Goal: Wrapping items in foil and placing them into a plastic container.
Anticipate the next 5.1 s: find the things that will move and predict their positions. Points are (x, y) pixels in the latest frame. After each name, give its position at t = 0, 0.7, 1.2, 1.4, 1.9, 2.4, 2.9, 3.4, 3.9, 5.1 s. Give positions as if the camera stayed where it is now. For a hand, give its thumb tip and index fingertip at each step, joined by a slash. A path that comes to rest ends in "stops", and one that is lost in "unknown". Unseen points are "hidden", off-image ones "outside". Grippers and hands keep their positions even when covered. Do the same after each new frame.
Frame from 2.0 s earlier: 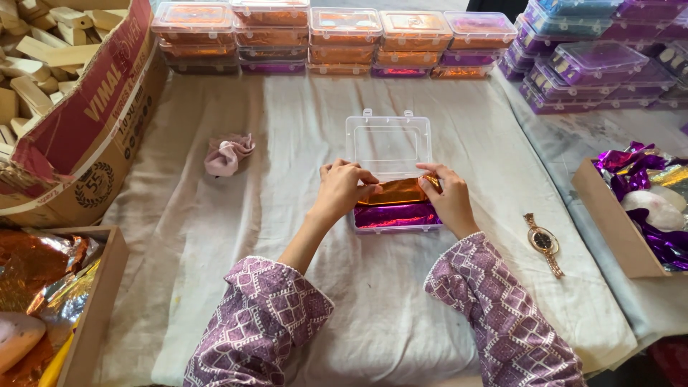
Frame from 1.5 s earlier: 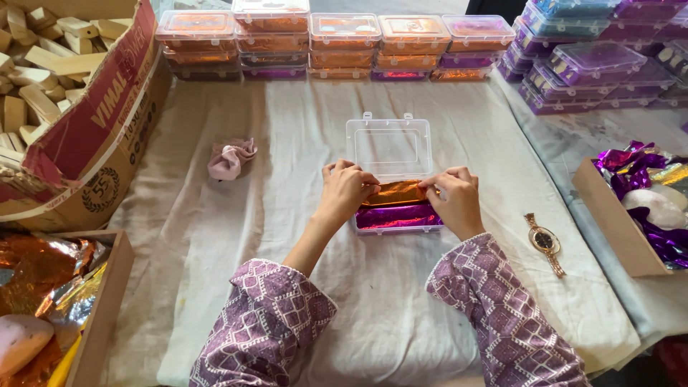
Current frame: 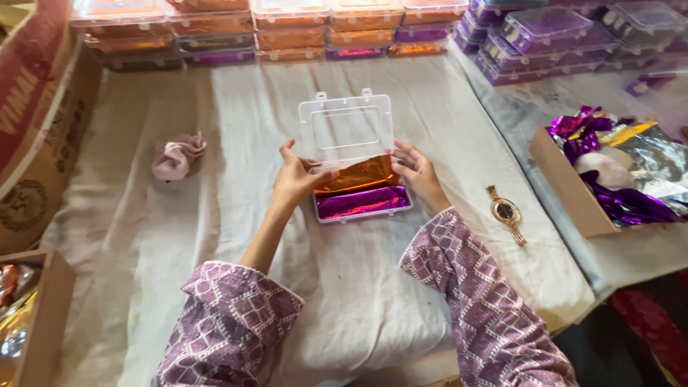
left hand: (335, 174)/(286, 142) (321, 175)/(319, 160) (308, 168)/(317, 154) (316, 167)/(317, 151) (318, 168)/(315, 145) (376, 195)/(362, 160) (390, 207)/(374, 167) (394, 213)/(379, 167) (389, 207)/(376, 169) (387, 199)/(381, 167)
right hand: (394, 165)/(394, 140) (400, 163)/(400, 154) (408, 158)/(401, 159) (399, 163)/(398, 158) (393, 163)/(393, 148) (389, 170)/(389, 148) (390, 169)/(375, 159) (389, 169)/(375, 160) (388, 169)/(374, 161) (388, 163)/(380, 160)

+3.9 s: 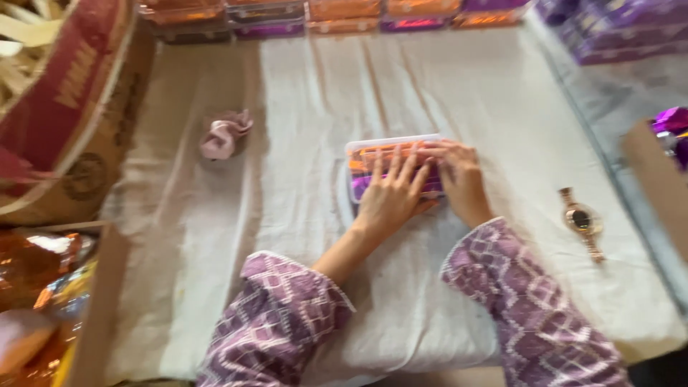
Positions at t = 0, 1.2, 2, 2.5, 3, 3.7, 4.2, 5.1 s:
pink cloth: (225, 135) (225, 135) (229, 125) (428, 160) (408, 165) (400, 167) (388, 173) (407, 168)
left hand: (435, 203)/(425, 160) (433, 194)/(431, 158) (230, 117)/(215, 100) (403, 155)/(395, 120) (375, 207)/(365, 135) (363, 213)/(363, 137) (362, 205)/(361, 136) (362, 212)/(361, 138)
right hand: (438, 162)/(424, 152) (440, 155)/(431, 151) (438, 159)/(428, 149) (460, 159)/(469, 135) (390, 196)/(377, 166) (385, 192)/(375, 165) (376, 195)/(370, 168) (381, 195)/(381, 156)

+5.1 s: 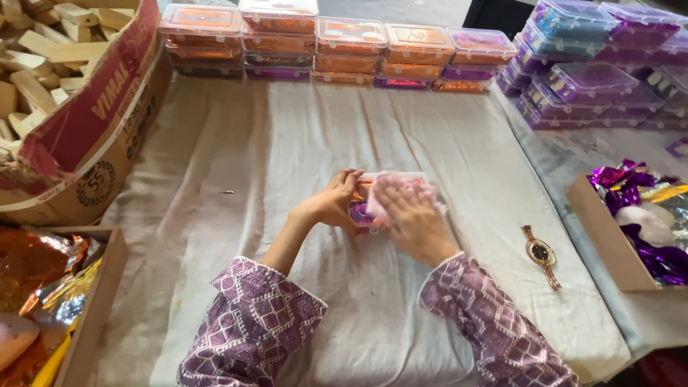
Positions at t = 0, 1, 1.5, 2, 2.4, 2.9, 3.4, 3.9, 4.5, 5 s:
pink cloth: (400, 197) (409, 186) (405, 183) (380, 202) (382, 205) (379, 204) (385, 197) (386, 191) (396, 191) (406, 191)
left hand: (358, 236)/(358, 170) (356, 235)/(356, 167) (357, 233)/(357, 167) (355, 238)/(355, 171) (357, 239)/(355, 169) (324, 132)/(244, 176) (411, 261)/(391, 221) (422, 253)/(386, 224) (411, 239)/(404, 162) (359, 250)/(364, 174)
right hand: (378, 219)/(378, 185) (382, 215)/(391, 172) (378, 220)/(385, 177) (363, 239)/(367, 192) (362, 239)/(369, 190) (358, 239)/(361, 191) (366, 230)/(369, 191) (368, 233)/(368, 201) (364, 232)/(362, 193) (392, 216)/(392, 185)

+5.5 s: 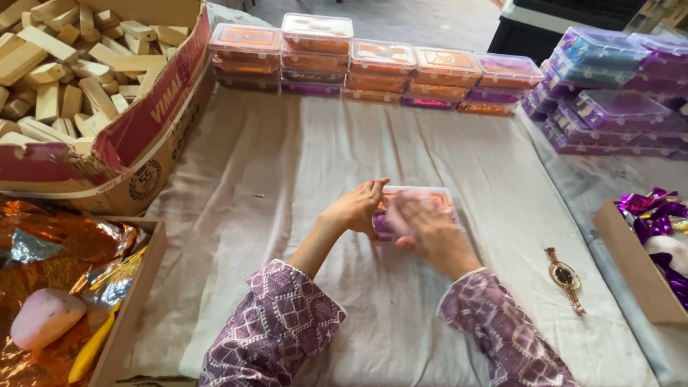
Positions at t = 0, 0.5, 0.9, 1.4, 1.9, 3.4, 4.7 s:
pink cloth: (409, 213) (409, 210) (396, 218) (400, 214) (414, 197) (413, 193) (422, 202)
right hand: (395, 244)/(399, 202) (396, 244)/(401, 198) (377, 252)/(383, 203) (387, 250)/(395, 201) (393, 229)/(403, 187) (389, 231)/(402, 181) (393, 240)/(413, 189)

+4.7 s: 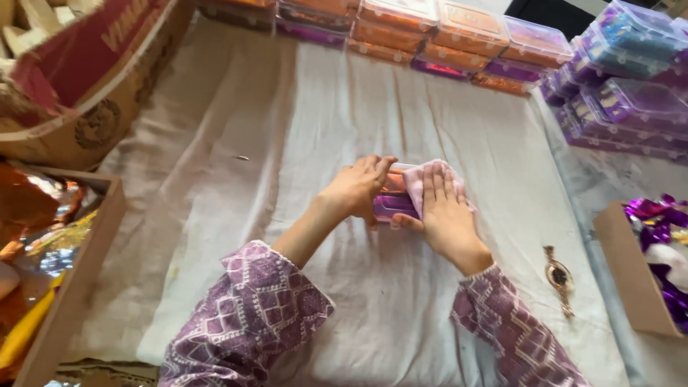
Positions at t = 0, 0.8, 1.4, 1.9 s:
pink cloth: (432, 186) (436, 189) (441, 225) (452, 219)
left hand: (373, 229)/(395, 157) (371, 234)/(395, 166) (409, 238)/(429, 187) (414, 241)/(434, 195)
right hand: (395, 224)/(424, 170) (404, 228)/(434, 169) (450, 243)/(435, 220) (465, 233)/(452, 208)

